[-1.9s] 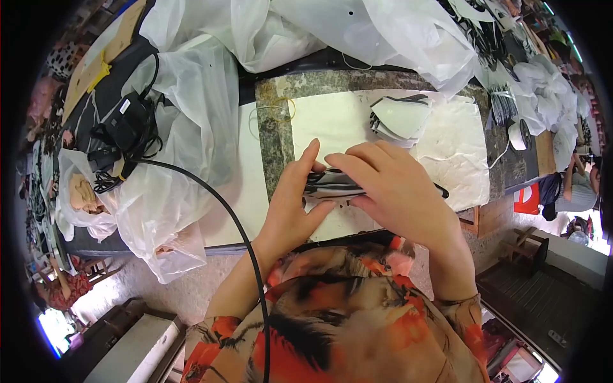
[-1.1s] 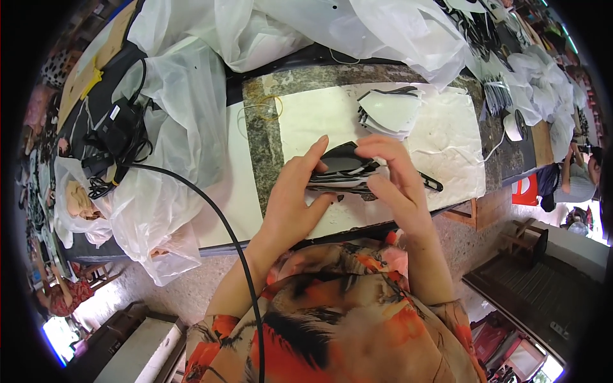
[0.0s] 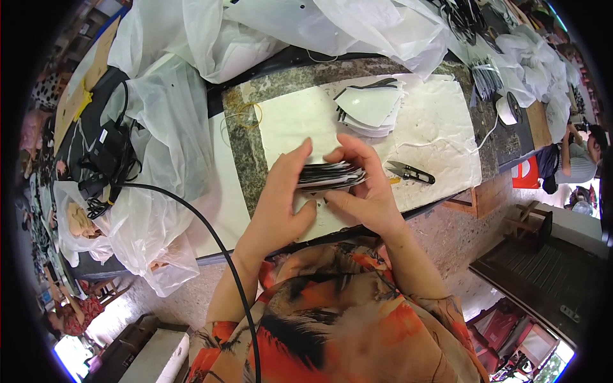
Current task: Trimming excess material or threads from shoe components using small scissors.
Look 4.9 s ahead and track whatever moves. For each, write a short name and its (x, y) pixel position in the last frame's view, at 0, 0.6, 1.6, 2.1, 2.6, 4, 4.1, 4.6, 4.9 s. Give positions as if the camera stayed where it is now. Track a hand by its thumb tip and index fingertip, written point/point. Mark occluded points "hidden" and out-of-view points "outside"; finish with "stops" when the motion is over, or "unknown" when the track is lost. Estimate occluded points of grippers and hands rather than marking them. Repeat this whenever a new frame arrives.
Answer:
small stack of black and grey shoe pieces: (330, 177) (332, 184) (377, 103) (376, 102) hidden hidden hidden hidden hidden
white string: (445, 143) (445, 143) (475, 154) (481, 140) (493, 109) hidden hidden hidden hidden
white plastic bag: (187, 36) (187, 36) (187, 36) (187, 36) (187, 36) (179, 11) (184, 14) outside outside
left hand: (313, 206)/(311, 143) (318, 204)/(316, 159) (358, 111)/(362, 86) (356, 106)/(353, 82) (248, 133)/(243, 123) (262, 129)/(259, 114) (258, 128)/(254, 114) (284, 138)/(278, 123) (294, 138)/(283, 122)
right hand: (327, 199)/(339, 136) (342, 195)/(340, 160) (404, 150)/(406, 141) (444, 140)/(444, 120) (389, 136)/(381, 126) (202, 54)/(181, 46) (212, 51)/(194, 43) (96, 78)/(85, 82) (144, 61)/(139, 58)

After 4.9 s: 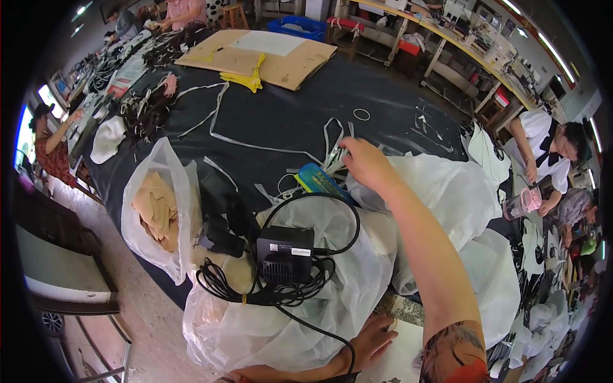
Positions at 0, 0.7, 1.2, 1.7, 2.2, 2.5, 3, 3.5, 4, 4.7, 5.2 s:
translucent plastic tying strip: hidden hidden (330, 164) (346, 165) (344, 171) (351, 156) (372, 144) (390, 128) (273, 261) (341, 350) outside
left hand: (389, 342)/(396, 333) (389, 347)/(396, 339) (386, 345)/(393, 337) (386, 345)/(393, 335) (383, 342)/(391, 332) (383, 344)/(392, 333) (386, 347)/(394, 338) (385, 339)/(393, 334) (388, 344)/(397, 331) outside outside
right hand: (348, 160)/(344, 147) (355, 161)/(347, 156) (332, 162)/(323, 160) (355, 161)/(355, 161) (358, 167)/(355, 164) (373, 150)/(374, 150) (431, 104)/(414, 105) (480, 110)/(467, 83) (524, 367)/(540, 337) outside outside

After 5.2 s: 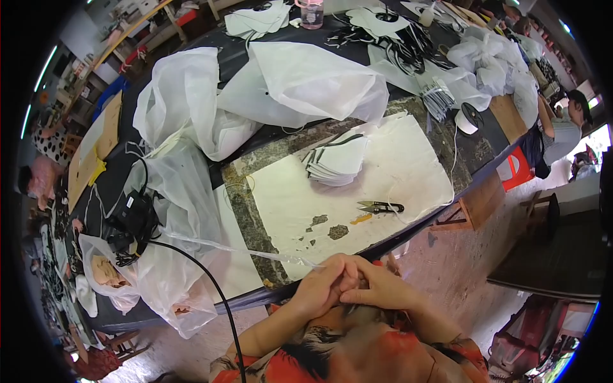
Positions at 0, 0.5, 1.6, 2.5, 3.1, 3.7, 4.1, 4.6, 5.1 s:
thick stack of grey black-edged shoe pieces: (334, 160) (334, 160) (334, 160) (331, 166) (325, 197) (330, 210) (332, 219) (335, 223) (337, 230)
translucent plastic tying strip: (283, 258) (289, 248) (344, 156) (337, 165) (330, 200) (327, 226) (326, 242) (316, 235) (318, 235)
left hand: (333, 254)/(348, 273) (322, 239)/(328, 259) (318, 140)/(312, 141) (317, 156)/(315, 162) (312, 189)/(309, 193) (312, 212)/(310, 213) (311, 227)/(309, 228) stops
right hand: (344, 293)/(337, 261) (359, 277)/(353, 254) (371, 166)/(369, 174) (353, 177)/(347, 173) (351, 202)/(342, 187) (352, 218)/(341, 187) (356, 231)/(340, 203) (352, 213)/(339, 196) (362, 219)/(346, 206)

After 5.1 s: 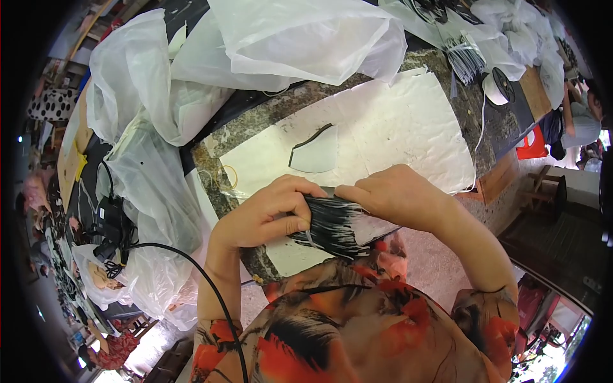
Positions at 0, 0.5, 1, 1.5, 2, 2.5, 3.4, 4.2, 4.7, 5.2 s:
thick stack of grey black-edged shoe pieces: (333, 225) (334, 226) (334, 227) (336, 232) (337, 231) (333, 229) (341, 240) (336, 222) (328, 221) (323, 219)
translucent plastic tying strip: (309, 237) (314, 243) (315, 244) (315, 245) (316, 245) (312, 248) (317, 251) (308, 230) (307, 229) (299, 221)
single grey black-edged shoe piece: (315, 150) (315, 150) (321, 158) (327, 189) (329, 195) hidden hidden hidden hidden hidden
left hand: (307, 226)/(301, 222) (314, 236)/(307, 234) (316, 236)/(308, 232) (316, 236)/(311, 233) (316, 233)/(309, 229) (312, 237)/(307, 236) (313, 241)/(312, 237) (308, 232)/(309, 230) (302, 228)/(298, 226) (290, 241)/(284, 231)
right hand: (365, 208)/(345, 192) (337, 155)/(325, 130) (341, 154)/(345, 134) (346, 196)/(342, 186) (350, 201)/(342, 195) (381, 208)/(376, 200) (298, 184)/(308, 176) (304, 291)/(302, 279) (321, 257)/(318, 244) (335, 251)/(332, 231)

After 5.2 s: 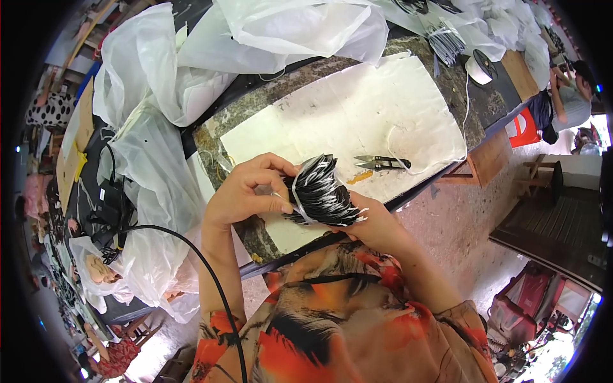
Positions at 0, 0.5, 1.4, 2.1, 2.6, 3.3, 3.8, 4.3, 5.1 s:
thick stack of grey black-edged shoe pieces: (321, 192) (309, 200) (305, 228) (313, 230) (311, 229) (311, 233) (304, 238) (319, 232) (316, 229)
translucent plastic tying strip: (297, 194) (317, 177) (301, 236) (309, 236) (304, 236) (306, 244) (300, 244) (316, 212) (332, 203)
left hand: (289, 212)/(283, 202) (276, 215)/(271, 208) (274, 232)/(277, 222) (281, 238)/(285, 227) (282, 235)/(286, 228) (278, 227)/(287, 221) (296, 206)/(297, 201) (323, 237)/(319, 198) (312, 198)/(304, 204)
right hand: (334, 226)/(330, 207) (341, 217)/(327, 192) (335, 248)/(323, 201) (330, 235)/(341, 221) (324, 240)/(337, 229) (334, 243)/(306, 208) (325, 245)/(307, 215) (332, 220)/(317, 199) (329, 199)/(318, 198)

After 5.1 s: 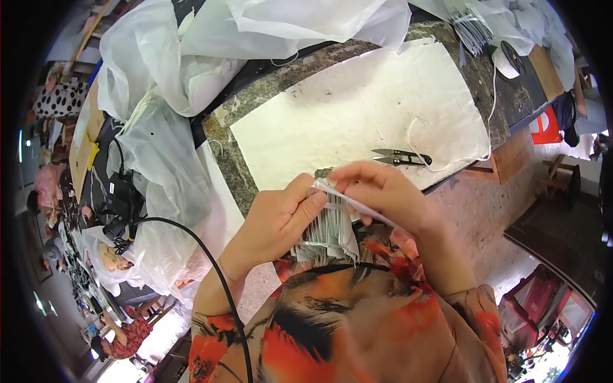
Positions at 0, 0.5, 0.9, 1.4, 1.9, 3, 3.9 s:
thick stack of grey black-edged shoe pieces: (327, 226) (331, 232) (330, 244) (328, 235) (332, 230) (320, 226) (316, 223)
translucent plastic tying strip: (345, 199) (344, 159) (359, 172) (353, 180) (276, 206) (320, 186) (313, 191)
left hand: (323, 195)/(315, 199) (321, 206)/(327, 159) (331, 208)/(347, 160) (247, 147)/(233, 121) (307, 206)/(311, 189) (308, 180)/(320, 190) (302, 185)/(296, 188)
right hand: (342, 196)/(330, 193) (321, 191)/(319, 194) (319, 214)/(320, 208) (314, 203)/(309, 202) (319, 199)/(314, 193) (326, 186)/(333, 176) (323, 194)/(329, 187)

